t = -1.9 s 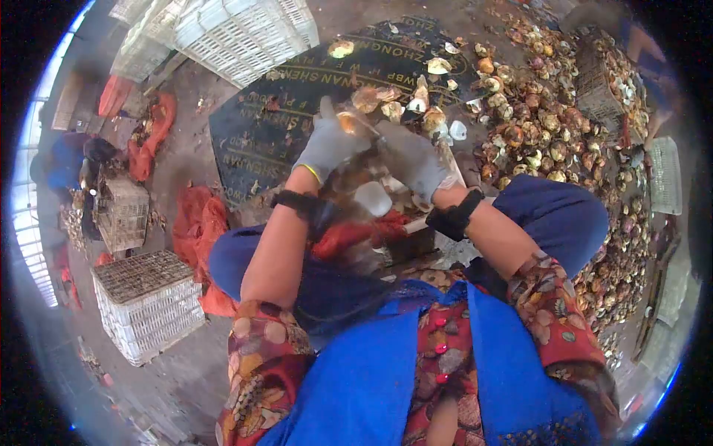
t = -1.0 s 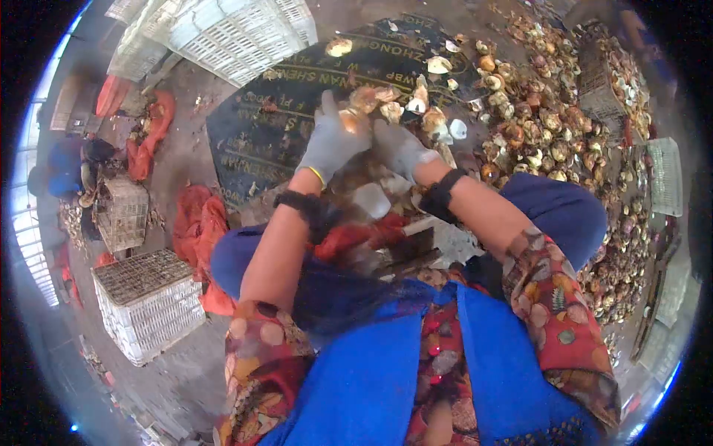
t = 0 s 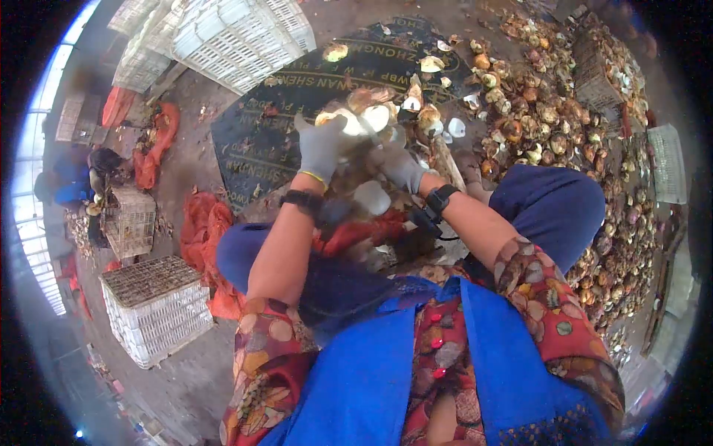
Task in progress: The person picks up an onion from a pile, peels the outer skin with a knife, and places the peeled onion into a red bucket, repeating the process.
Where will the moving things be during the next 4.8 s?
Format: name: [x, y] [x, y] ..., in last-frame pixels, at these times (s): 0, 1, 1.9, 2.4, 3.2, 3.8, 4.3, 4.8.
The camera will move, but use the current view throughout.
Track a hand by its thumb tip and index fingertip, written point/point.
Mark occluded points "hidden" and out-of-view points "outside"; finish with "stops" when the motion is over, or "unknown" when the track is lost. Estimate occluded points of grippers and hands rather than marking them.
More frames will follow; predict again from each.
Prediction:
curved peeling knife: [373, 136] [352, 51] [334, 60] [347, 44] [389, 32] [381, 50] [372, 43] [374, 45]
large yellow-brown onion: [340, 124] [291, 52] [287, 57] [294, 52] [339, 105] [369, 131] [374, 139] [376, 137]
small white onion bulb: hidden hidden hidden hidden [342, 41] [368, 60] [361, 59] [358, 58]
left hand: [346, 121]/[305, 113] [242, 50]/[290, 29] [262, 57]/[293, 38] [291, 53]/[302, 35] [359, 104]/[345, 71] [365, 107]/[380, 86] [376, 105]/[386, 88] [381, 106]/[381, 89]
right hand: [363, 156]/[365, 163] [361, 61]/[356, 53] [366, 65]/[356, 54] [369, 58]/[368, 50] [388, 58]/[382, 63] [381, 86]/[369, 42] [371, 84]/[361, 46] [372, 80]/[363, 44]

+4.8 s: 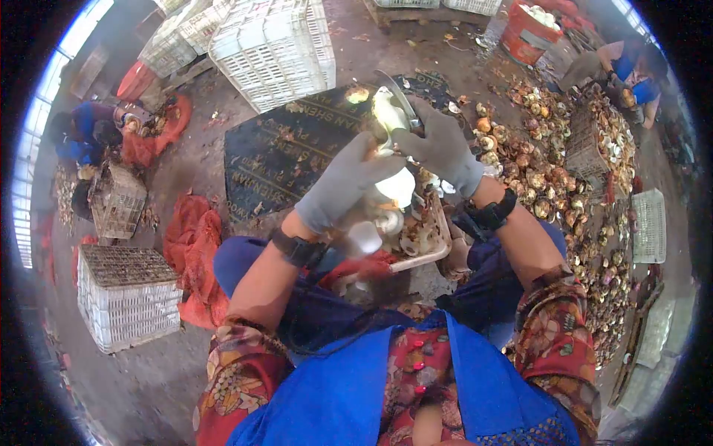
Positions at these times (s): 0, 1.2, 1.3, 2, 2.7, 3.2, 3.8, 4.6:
curved peeling knife: [405, 105] [421, 94] [407, 111] [404, 120] [446, 118] [602, 239] [588, 189] [525, 73]
large yellow-brown onion: [391, 184] [370, 186] [368, 192] [380, 213] [384, 216] [400, 200] [403, 176] [366, 140]
small white onion bulb: [390, 113] [414, 115] [405, 136] [397, 154] [422, 106] [604, 214] hidden hidden
left hand: [402, 159]/[403, 143] [379, 164]/[369, 127] [377, 169]/[360, 117] [390, 185]/[382, 135] [396, 204]/[385, 154] [408, 186]/[414, 179] [402, 160]/[414, 164] [376, 158]/[360, 109]
right hand: [399, 135]/[396, 101] [432, 117]/[411, 114] [424, 131]/[405, 125] [417, 152]/[394, 138] [445, 103]/[421, 114] [604, 219]/[595, 208] [634, 289]/[639, 280] [522, 95]/[499, 87]

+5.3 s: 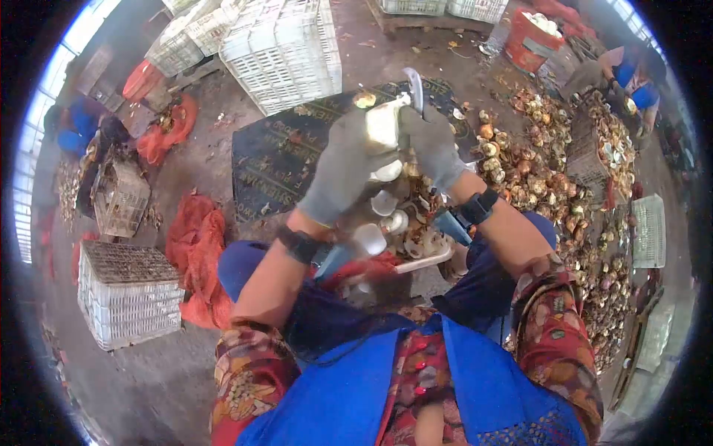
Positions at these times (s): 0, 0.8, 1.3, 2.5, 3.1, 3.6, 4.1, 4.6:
curved peeling knife: [417, 95] [458, 80] [450, 88] [411, 115] [448, 94] [460, 86] [427, 114] [410, 124]
large yellow-brown onion: [381, 127] [376, 115] [377, 129] [386, 139] [381, 130] [384, 130] [363, 124] [380, 136]
left hand: [380, 134]/[379, 115] [361, 114]/[389, 107] [390, 127]/[397, 113] [386, 128]/[391, 113] [395, 126]/[400, 114] [395, 131]/[400, 116] [331, 111]/[363, 101] [393, 155]/[390, 126]
right hand: [394, 120]/[393, 126] [438, 111]/[422, 104] [428, 112]/[414, 118] [400, 144]/[395, 127] [429, 116]/[418, 122] [452, 111]/[431, 111] [412, 146]/[402, 112] [403, 151]/[397, 114]

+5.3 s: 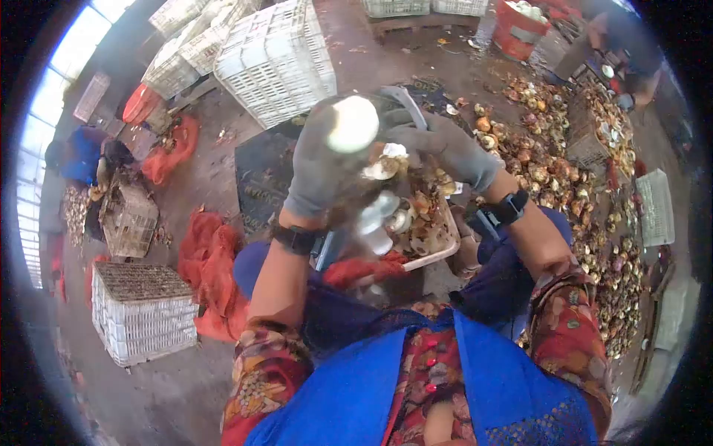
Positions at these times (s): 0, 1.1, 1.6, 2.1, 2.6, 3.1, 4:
curved peeling knife: [413, 109] outside [593, 324] [582, 280] [571, 247] [569, 248] [551, 103]
large yellow-brown onion: [351, 124] outside hidden hidden hidden hidden hidden
dark reddish-brown onion: hidden hidden hidden [564, 256] [564, 256] [557, 248] [543, 132]
left hand: [364, 137]/[353, 110] [402, 199]/[407, 168] [406, 187]/[408, 179] [401, 183]/[401, 177] [431, 176]/[431, 172] [432, 171]/[433, 168] [404, 202]/[404, 199]
right hand: [401, 137]/[385, 124] outside [573, 341]/[579, 329] [565, 261]/[569, 266] [559, 247]/[569, 248] [558, 247]/[556, 249] [559, 122]/[541, 115]

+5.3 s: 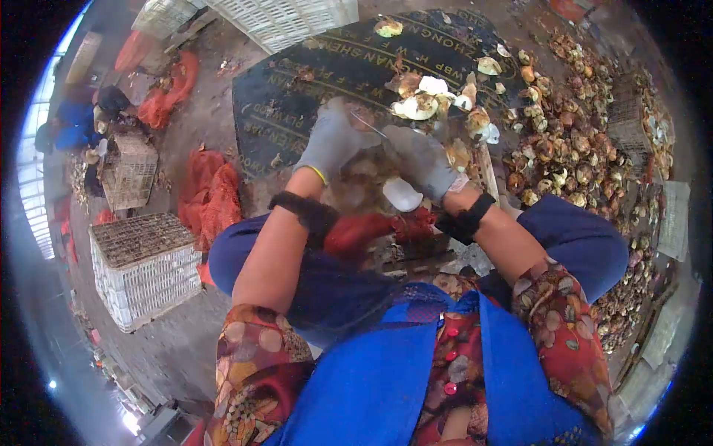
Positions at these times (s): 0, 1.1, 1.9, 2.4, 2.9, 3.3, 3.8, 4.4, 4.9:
curved peeling knife: [373, 127] hidden hidden hidden hidden [439, 76] [384, 130] [391, 125] [397, 121]
dark reddish-brown onion: [359, 117] [363, 119] [370, 121] [359, 126] [368, 104] [366, 122] [369, 118] stops
left hand: [375, 138]/[344, 108] [376, 126]/[345, 106] [382, 138]/[350, 107] [376, 147]/[344, 104] [384, 132]/[356, 88] [383, 140]/[349, 99] [384, 139]/[353, 107] [383, 123]/[355, 105] [382, 131]/[350, 107]
right hand: [384, 144]/[386, 139] [376, 142]/[386, 133] [383, 146]/[385, 141] [380, 120]/[386, 131] [373, 113]/[381, 123] [427, 96]/[429, 93] [391, 141]/[395, 138] [392, 130]/[395, 128] [394, 141]/[394, 136]

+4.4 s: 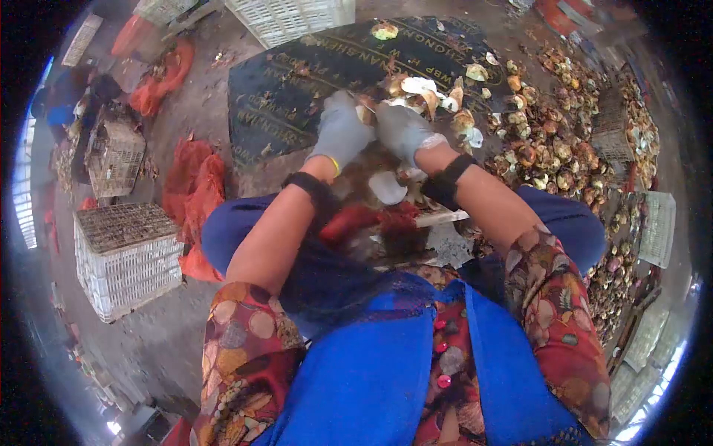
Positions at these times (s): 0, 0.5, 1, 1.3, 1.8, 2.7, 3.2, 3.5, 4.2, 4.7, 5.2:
curved peeling knife: [382, 120] [387, 117] [395, 73] [379, 65] [387, 134] [424, 89] [398, 70] [396, 70] [445, 47] [454, 41] hidden
dark reddish-brown onion: [362, 113] [361, 112] [365, 92] [375, 71] [365, 40] [353, 31] [366, 37] [369, 42] [376, 40] [400, 45] [435, 44]
left hand: [373, 118]/[348, 100] [372, 125]/[343, 102] [377, 100]/[367, 74] [393, 86]/[378, 58] [362, 33]/[375, 24] [367, 35]/[351, 6] [360, 44]/[356, 26] [389, 59]/[364, 29] [394, 45]/[385, 16] [427, 74]/[417, 29] [463, 48]/[456, 31]
right hand: [381, 125]/[384, 123] [383, 135]/[383, 131] [384, 85]/[373, 78] [406, 93]/[403, 82] [402, 148]/[402, 133] [429, 112]/[427, 95] [426, 86]/[429, 82] [431, 89]/[429, 80] [425, 68]/[425, 61] [431, 70]/[426, 40] [448, 58]/[456, 44]

